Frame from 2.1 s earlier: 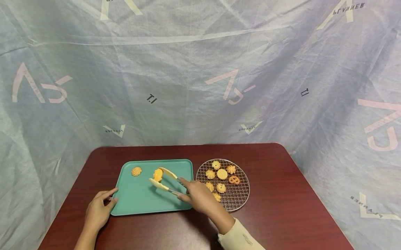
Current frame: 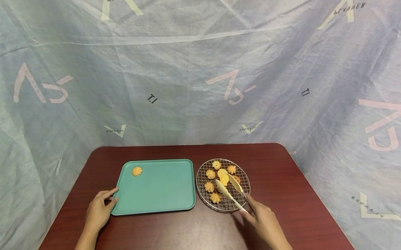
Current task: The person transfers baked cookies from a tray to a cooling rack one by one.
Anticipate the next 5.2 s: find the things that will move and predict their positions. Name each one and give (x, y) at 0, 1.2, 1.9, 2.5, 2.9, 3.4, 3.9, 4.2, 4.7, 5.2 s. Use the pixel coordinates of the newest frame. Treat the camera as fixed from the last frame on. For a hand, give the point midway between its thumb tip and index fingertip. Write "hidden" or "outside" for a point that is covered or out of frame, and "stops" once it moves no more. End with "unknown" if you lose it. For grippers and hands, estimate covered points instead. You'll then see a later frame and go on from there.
metal tongs with yellow tips: (237, 196) (247, 202) (237, 196) (221, 192) (211, 188) (200, 185) (189, 185) (183, 185) (174, 185) (166, 185)
yellow fish-shaped cookie: (224, 181) (234, 189) stops
right hand: (243, 202) (255, 210) (244, 202) (227, 196) (216, 192) (204, 188) (194, 188) (187, 187) (178, 188) (170, 187)

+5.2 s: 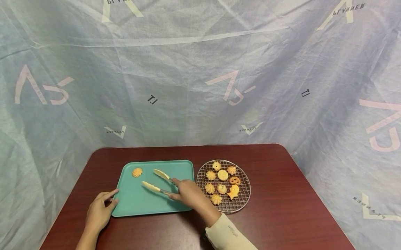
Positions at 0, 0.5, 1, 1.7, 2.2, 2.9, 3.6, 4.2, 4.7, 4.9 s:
metal tongs with yellow tips: (166, 186) (161, 185) (157, 182) (154, 180) (157, 181) (166, 182) (165, 184) (167, 183) (179, 187) (188, 190)
round golden swirl cookie: (137, 172) (137, 172) (137, 172) (138, 172) (140, 173) (150, 173) (150, 175) (152, 175) (164, 177) (173, 178)
right hand: (170, 188) (164, 186) (159, 183) (156, 181) (159, 183) (169, 185) (169, 187) (170, 186) (184, 191) (192, 193)

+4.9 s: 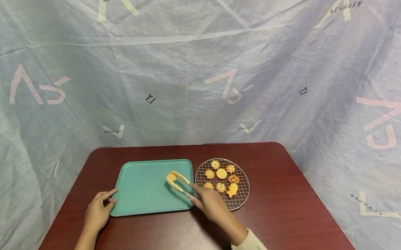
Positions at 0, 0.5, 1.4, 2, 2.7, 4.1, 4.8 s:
metal tongs with yellow tips: (187, 189) (204, 192) (242, 212) (245, 214) (246, 214) (259, 195) (266, 185)
round golden swirl cookie: (172, 177) (191, 178) (225, 196) (227, 198) stops
right hand: (191, 192) (211, 197) (247, 219) (250, 221) (251, 221) (264, 200) (270, 190)

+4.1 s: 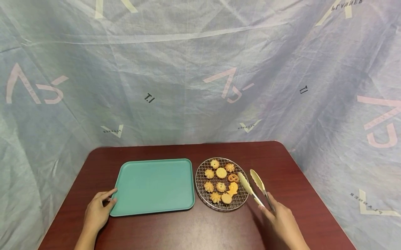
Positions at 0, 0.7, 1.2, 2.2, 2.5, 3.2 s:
metal tongs with yellow tips: (260, 194) (266, 184) (267, 181) stops
right hand: (265, 199) (271, 189) (271, 186) (270, 186) (270, 187) (267, 182)

